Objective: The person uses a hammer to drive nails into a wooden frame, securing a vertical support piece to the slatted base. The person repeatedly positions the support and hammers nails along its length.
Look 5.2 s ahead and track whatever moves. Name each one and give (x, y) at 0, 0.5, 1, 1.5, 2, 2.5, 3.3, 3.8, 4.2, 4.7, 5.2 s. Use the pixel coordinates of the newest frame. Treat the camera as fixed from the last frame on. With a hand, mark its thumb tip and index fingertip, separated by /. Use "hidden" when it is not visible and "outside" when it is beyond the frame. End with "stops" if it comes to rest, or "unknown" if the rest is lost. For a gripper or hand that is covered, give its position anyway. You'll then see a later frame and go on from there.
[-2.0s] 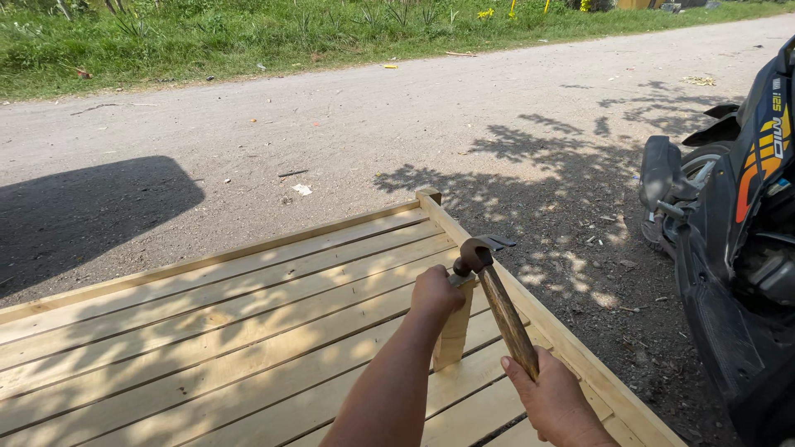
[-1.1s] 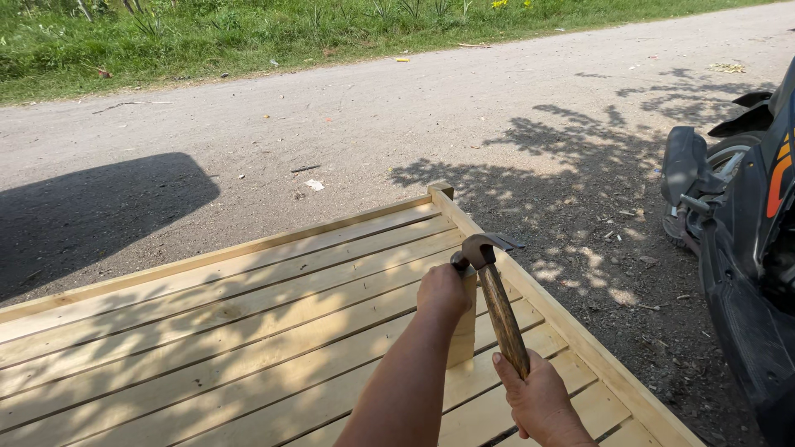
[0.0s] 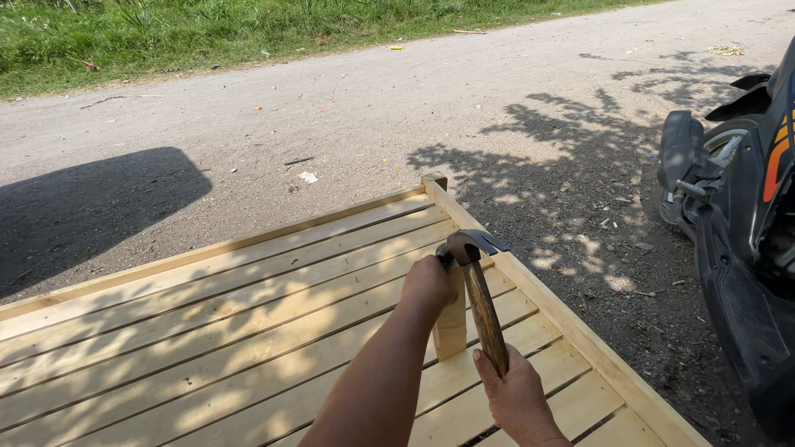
claw hammer with wooden handle: (483, 303) (486, 304) (535, 316) (536, 355) (552, 292) (555, 322) (561, 320) (558, 334) (558, 295) (566, 298) (558, 314)
left hand: (449, 294)/(440, 279) (451, 304)/(439, 278) (456, 304)/(447, 277) (459, 302)/(449, 278) (462, 296)/(453, 277) (463, 298)/(453, 276) (466, 290)/(455, 275) (464, 290)/(453, 274) (463, 294)/(452, 274) (466, 285)/(455, 272) (469, 286)/(458, 272)
right hand: (471, 350)/(485, 369) (473, 346)/(484, 376) (530, 358)/(546, 382) (531, 392)/(548, 403) (552, 329)/(570, 354) (559, 358)/(580, 379) (561, 357)/(576, 385) (553, 362)/(570, 394) (548, 328)/(566, 347) (561, 334)/(572, 360) (558, 342)/(574, 376)

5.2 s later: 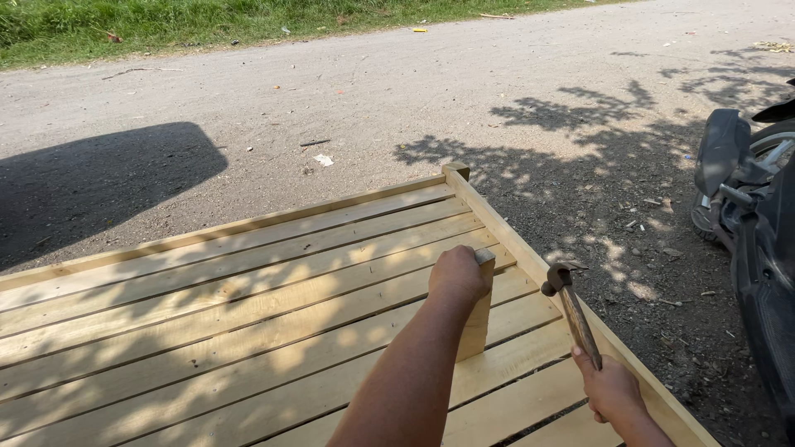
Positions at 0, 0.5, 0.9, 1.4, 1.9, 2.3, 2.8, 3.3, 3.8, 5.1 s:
claw hammer with wooden handle: (575, 317) (576, 342) (586, 346) (576, 347) (583, 283) (562, 339) (570, 305) (578, 299) (585, 300) (566, 346)
right hand: (573, 345)/(588, 382) (568, 387)/(584, 402) (583, 390)/(589, 400) (578, 391)/(594, 404) (578, 331)/(590, 341) (569, 382)/(586, 395) (567, 345)/(581, 361) (575, 343)/(585, 359) (583, 344)/(592, 365) (561, 383)/(573, 408)

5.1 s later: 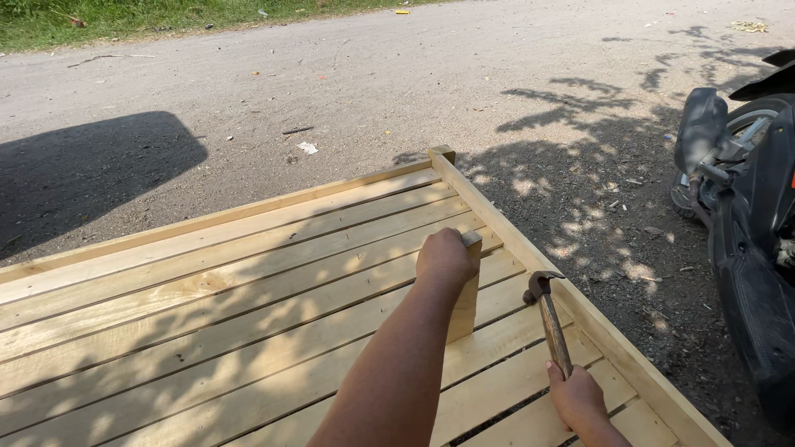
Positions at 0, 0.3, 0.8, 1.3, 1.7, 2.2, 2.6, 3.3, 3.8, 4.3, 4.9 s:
claw hammer with wooden handle: (553, 325) (565, 278) (549, 326) (493, 345) (489, 335) (486, 320) (506, 321) (459, 347) (444, 353) (435, 356) (435, 353)
left hand: (474, 255)/(461, 249) (473, 261)/(460, 251) (473, 267)/(461, 250) (466, 275)/(455, 247) (463, 275)/(451, 249) (468, 266)/(447, 240) (471, 234)/(444, 230) (476, 236)/(453, 226) (473, 248)/(456, 234) stops
right hand: (549, 361)/(560, 384) (567, 314)/(574, 343) (546, 365)/(555, 388) (489, 378)/(494, 403) (480, 357)/(480, 381) (475, 344)/(474, 368) (481, 355)/(482, 376) (465, 401)/(477, 409) (453, 405)/(468, 412) (443, 401)/(460, 403) (445, 397)/(457, 397)

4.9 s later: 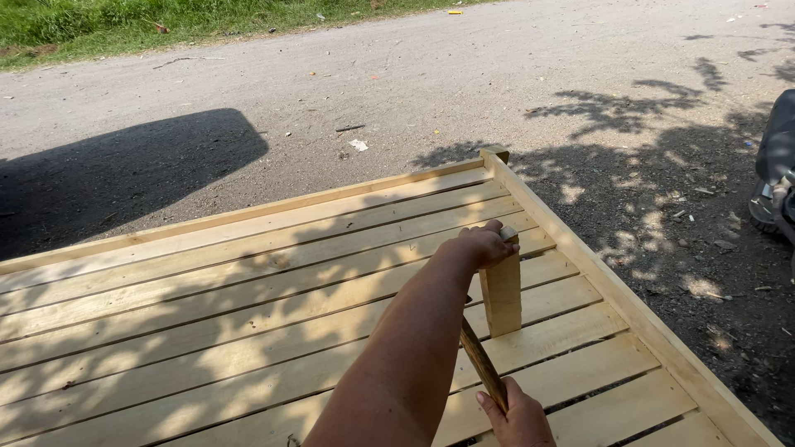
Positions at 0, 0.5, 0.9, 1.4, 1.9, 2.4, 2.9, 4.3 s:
short pale wooden block: (501, 284) (500, 283) (500, 283) (501, 283) (500, 284) (500, 285) (503, 285) (443, 233)
left hand: (518, 248)/(502, 235) (518, 249)/(500, 234) (517, 249)/(500, 235) (517, 249)/(498, 234) (519, 249)/(500, 235) (517, 252)/(499, 233) (515, 255)/(499, 235) (459, 212)/(445, 195)
right hand: (484, 395)/(496, 397) (489, 395)/(502, 396) (493, 395)/(507, 402) (492, 393)/(506, 398) (490, 399)/(503, 403) (486, 415)/(505, 420) (489, 405)/(509, 415) (492, 373)/(511, 387)

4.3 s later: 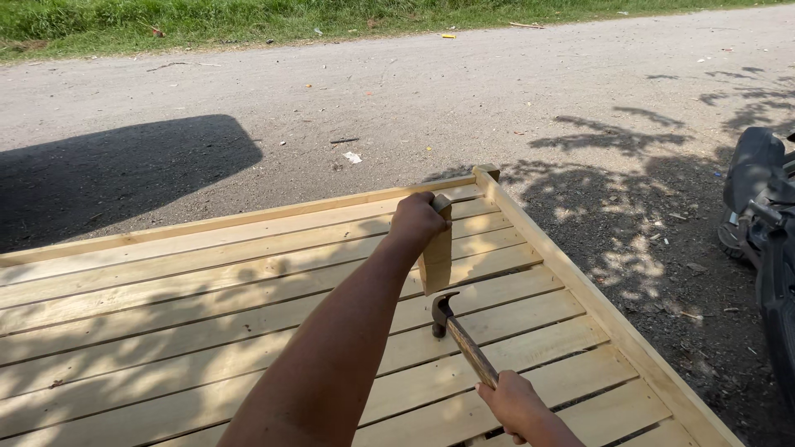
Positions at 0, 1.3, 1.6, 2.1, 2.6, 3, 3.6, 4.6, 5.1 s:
claw hammer with wooden handle: (471, 350) (527, 346) (528, 334) (527, 265) (519, 283) (522, 288) (513, 281) (529, 289) (564, 337)
short pale wooden block: (435, 246) (485, 277) (484, 275) (483, 273) (482, 275) (482, 277) (481, 277) (480, 279) (489, 284)
left hand: (450, 225)/(437, 209) (493, 268)/(484, 242) (479, 260)/(474, 240) (486, 262)/(472, 247) (486, 264)/(475, 251) (486, 267)/(472, 251) (484, 270)/(470, 255) (482, 273)/(469, 256) (491, 267)/(486, 254)
right hand: (478, 385)/(496, 399) (523, 382)/(541, 409) (523, 367)/(535, 398) (517, 315)/(533, 333) (512, 330)/(527, 353) (512, 332)/(524, 351) (514, 329)/(529, 353) (524, 336)/(531, 357) (554, 366)/(570, 391)

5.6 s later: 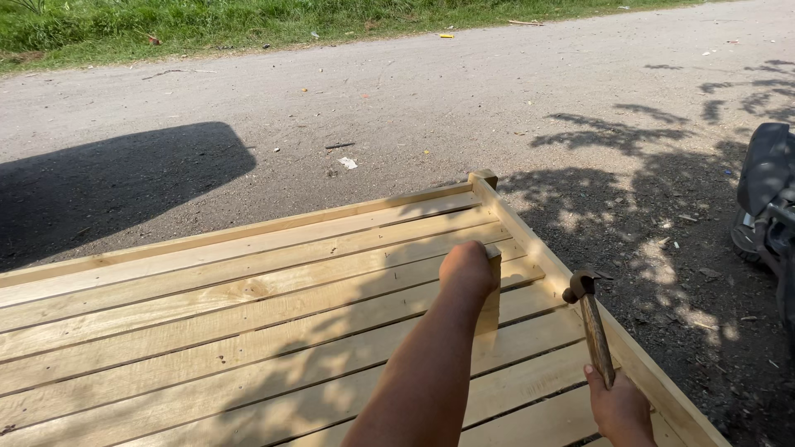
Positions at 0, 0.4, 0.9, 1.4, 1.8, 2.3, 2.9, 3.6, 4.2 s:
claw hammer with wooden handle: (595, 330) (589, 350) (590, 344) (599, 343) (589, 312) (596, 248) (584, 305) (596, 281) (605, 287)
left hand: (493, 269)/(484, 262) (495, 274)/(488, 267) (496, 280)/(489, 270) (500, 280)/(492, 269) (503, 281)/(495, 272) (507, 290)/(496, 271) stops
right hand: (588, 366)/(606, 393) (581, 385)/(596, 412) (584, 376)/(604, 400) (595, 377)/(616, 400) (590, 351)/(611, 376) (586, 295)/(603, 315) (585, 340)/(604, 363) (589, 326)/(607, 348) (596, 329)/(611, 359)

